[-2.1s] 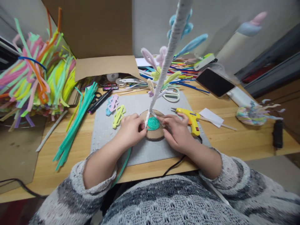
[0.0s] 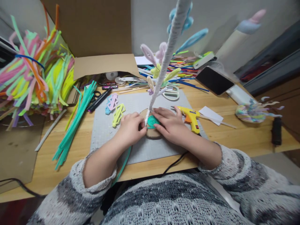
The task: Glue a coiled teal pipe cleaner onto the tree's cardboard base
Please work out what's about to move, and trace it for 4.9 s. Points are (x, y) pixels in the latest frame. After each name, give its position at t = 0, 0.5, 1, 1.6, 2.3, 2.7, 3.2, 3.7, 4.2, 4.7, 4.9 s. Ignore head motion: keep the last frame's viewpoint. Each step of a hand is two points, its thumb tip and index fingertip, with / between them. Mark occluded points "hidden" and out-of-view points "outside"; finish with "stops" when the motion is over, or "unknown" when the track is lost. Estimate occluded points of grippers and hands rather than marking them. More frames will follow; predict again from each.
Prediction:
yellow hot glue gun: (191, 117) (191, 117) (191, 117) (193, 116) (214, 105) (204, 112) (177, 118) (173, 119) stops
right hand: (155, 124)/(151, 114) (156, 135)/(149, 120) (155, 137)/(150, 126) (195, 121)/(194, 127) (205, 123)/(207, 115) (195, 122)/(188, 117) (172, 128)/(171, 125) (165, 127)/(168, 127) (165, 127)/(168, 128) stops

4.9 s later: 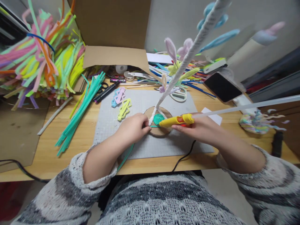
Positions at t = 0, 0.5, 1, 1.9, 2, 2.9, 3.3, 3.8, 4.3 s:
yellow hot glue gun: (180, 120) (176, 119) (174, 119) (175, 118) (175, 118) (179, 114) (176, 116) (177, 112) (175, 108)
right hand: (172, 127)/(173, 129) (169, 126)/(171, 128) (166, 125)/(169, 124) (167, 124)/(169, 125) (167, 124)/(168, 124) (170, 118)/(170, 119) (168, 121)/(168, 119) (169, 116)/(170, 117) (168, 113)/(171, 114)

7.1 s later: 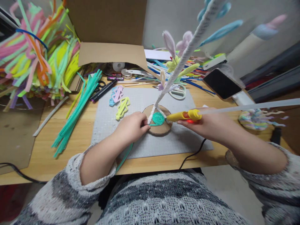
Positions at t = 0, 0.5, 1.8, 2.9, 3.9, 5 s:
yellow hot glue gun: (187, 116) (187, 126) (187, 129) (197, 113) (194, 113) (194, 113)
left hand: (149, 127)/(145, 127) (149, 126)/(145, 127) (149, 127)/(145, 127) (148, 127)/(145, 127) (137, 141)/(136, 135) (131, 134)/(130, 132)
right hand: (178, 122)/(183, 122) (182, 129)/(184, 130) (178, 133)/(187, 137) (197, 115)/(196, 122) (168, 132)/(163, 132) (169, 131)/(165, 133)

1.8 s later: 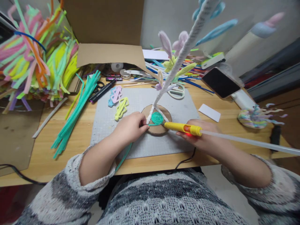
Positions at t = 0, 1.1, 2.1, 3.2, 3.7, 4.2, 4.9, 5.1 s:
yellow hot glue gun: (186, 128) (196, 112) (193, 111) stops
left hand: (148, 127)/(144, 127) (147, 127)/(144, 127) (136, 141)/(135, 135) (130, 134)/(128, 132) (149, 111)/(148, 112) (152, 110)/(149, 114) stops
right hand: (177, 133)/(186, 136) (196, 114)/(195, 121) (167, 131)/(162, 132) (168, 131)/(164, 132) (168, 131)/(159, 128) (166, 135)/(155, 129) (161, 131)/(151, 123) (159, 130)/(150, 123)

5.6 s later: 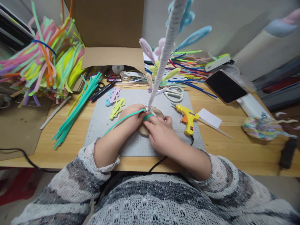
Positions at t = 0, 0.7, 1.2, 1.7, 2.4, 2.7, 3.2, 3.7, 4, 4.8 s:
left hand: (147, 112)/(145, 115) (146, 135)/(146, 125) (149, 138)/(148, 125) (152, 137)/(149, 126) (151, 138)/(148, 124) (151, 137)/(148, 125) (150, 135)/(150, 124) (151, 134)/(150, 125) stops
right hand: (151, 132)/(143, 126) (151, 128)/(144, 128) (155, 125)/(148, 121) (152, 117)/(147, 118) (153, 117)/(160, 125) (154, 117)/(151, 110) (152, 113)/(152, 113) (151, 112)/(151, 112) (153, 113)/(150, 111) (157, 113)/(149, 108)

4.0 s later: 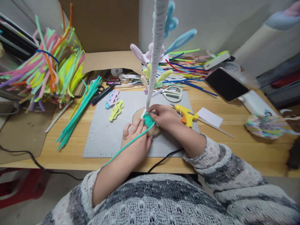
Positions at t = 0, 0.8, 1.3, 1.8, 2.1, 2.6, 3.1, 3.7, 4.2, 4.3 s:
left hand: (150, 135)/(149, 126) (151, 137)/(149, 127) (150, 136)/(148, 128) (150, 136)/(148, 127) (150, 136)/(148, 126) (150, 136)/(148, 128) (151, 136)/(149, 125) (148, 126)/(148, 115) (146, 122)/(149, 114) (146, 122)/(149, 114)

